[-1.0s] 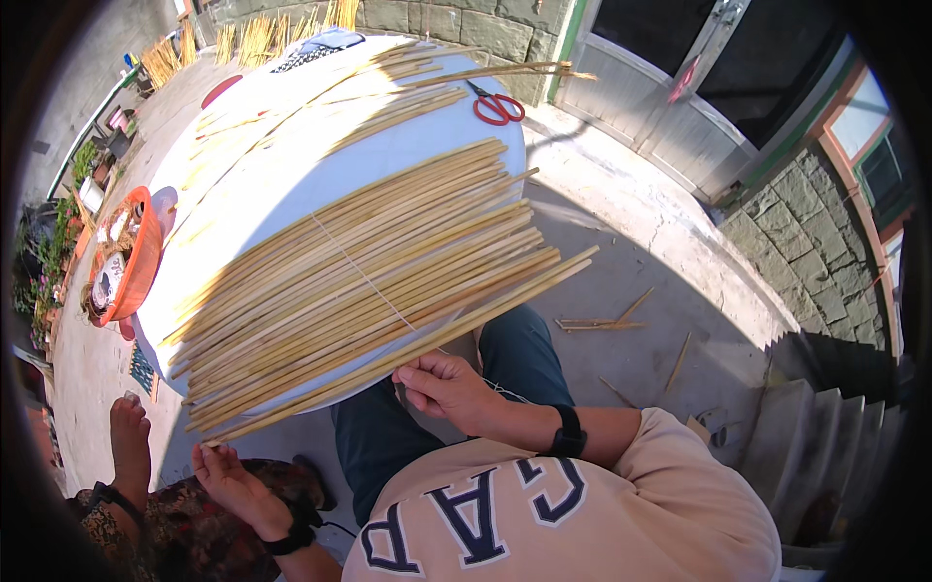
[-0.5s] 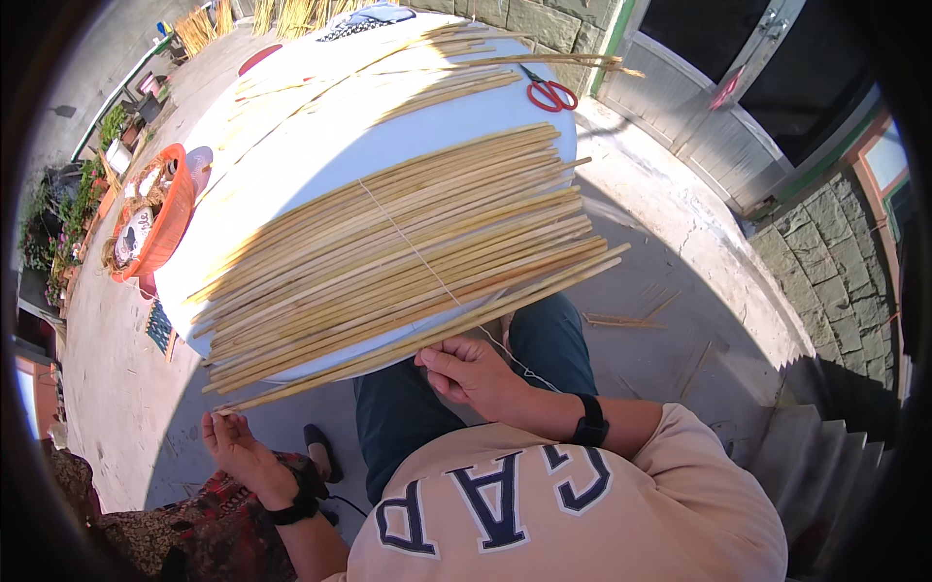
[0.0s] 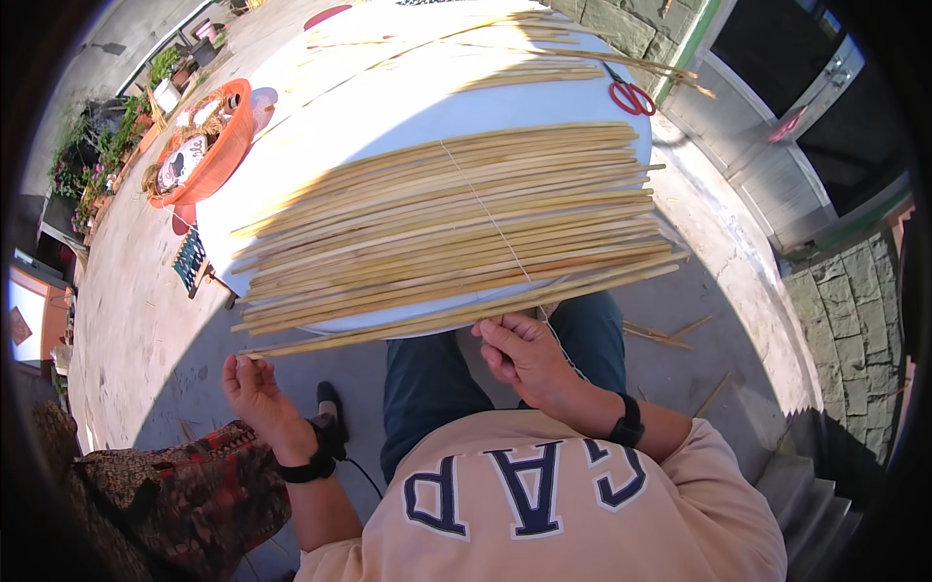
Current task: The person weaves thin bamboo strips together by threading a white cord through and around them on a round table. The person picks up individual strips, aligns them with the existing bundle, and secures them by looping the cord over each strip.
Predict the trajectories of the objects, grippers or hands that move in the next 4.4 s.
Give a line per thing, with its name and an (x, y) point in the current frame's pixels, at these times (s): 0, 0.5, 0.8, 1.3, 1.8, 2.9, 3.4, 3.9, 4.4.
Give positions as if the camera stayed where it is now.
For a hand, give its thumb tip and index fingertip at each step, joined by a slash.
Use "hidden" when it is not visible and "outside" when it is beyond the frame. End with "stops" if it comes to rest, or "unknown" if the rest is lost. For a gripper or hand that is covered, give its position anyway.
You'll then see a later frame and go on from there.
pair of thin bamboo strips: (473, 314) (448, 321) (457, 317) (483, 308) (514, 333) (526, 364) (500, 365) (470, 378) (475, 378)
white cord: (530, 284) (534, 280) (540, 278) (514, 280) (543, 302) (550, 319) (544, 310) (542, 309) (547, 316)
left hand: (239, 360)/(232, 355) (229, 371)/(228, 365) (256, 353)/(273, 345) (242, 354)/(260, 350) (414, 388)/(405, 368) (502, 377)/(508, 373) (496, 371)/(494, 364) (514, 380)/(506, 381) (506, 377)/(497, 377)
right hand: (488, 325)/(476, 335) (480, 330)/(469, 338) (485, 327)/(476, 337) (456, 330)/(445, 340) (492, 358)/(481, 366) (520, 376)/(511, 377) (543, 366)/(554, 350) (526, 371)/(531, 368) (532, 379)/(533, 366)

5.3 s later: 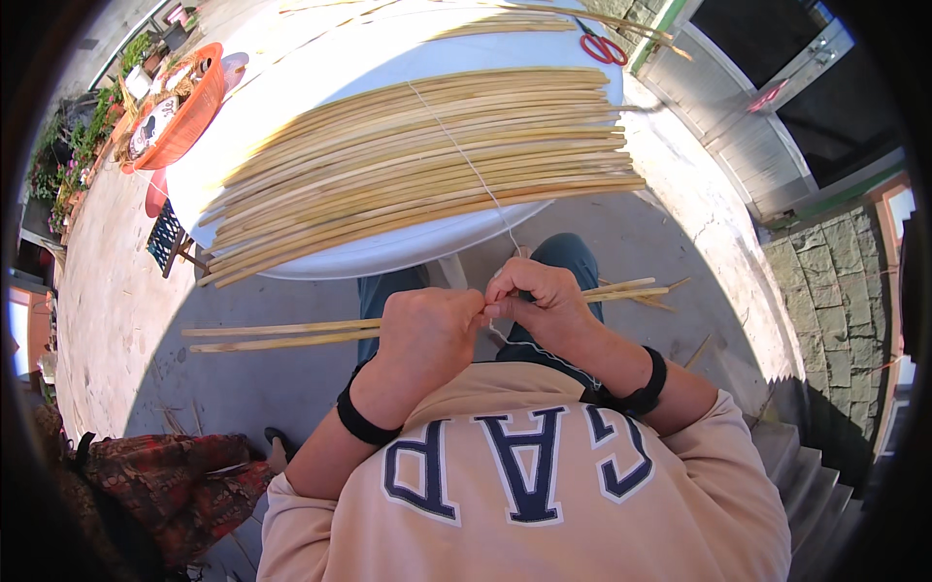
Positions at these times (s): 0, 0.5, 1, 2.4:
pair of thin bamboo strips: (440, 314) (437, 326) (423, 285) (440, 48)
white cord: (517, 247) (554, 306) hidden (521, 107)
left hand: (483, 316)/(473, 318) (476, 333)/(477, 327) (417, 291)/(429, 278) (461, 56)/(447, 48)
right hand: (492, 311)/(497, 304) (647, 158)/(633, 167) unknown

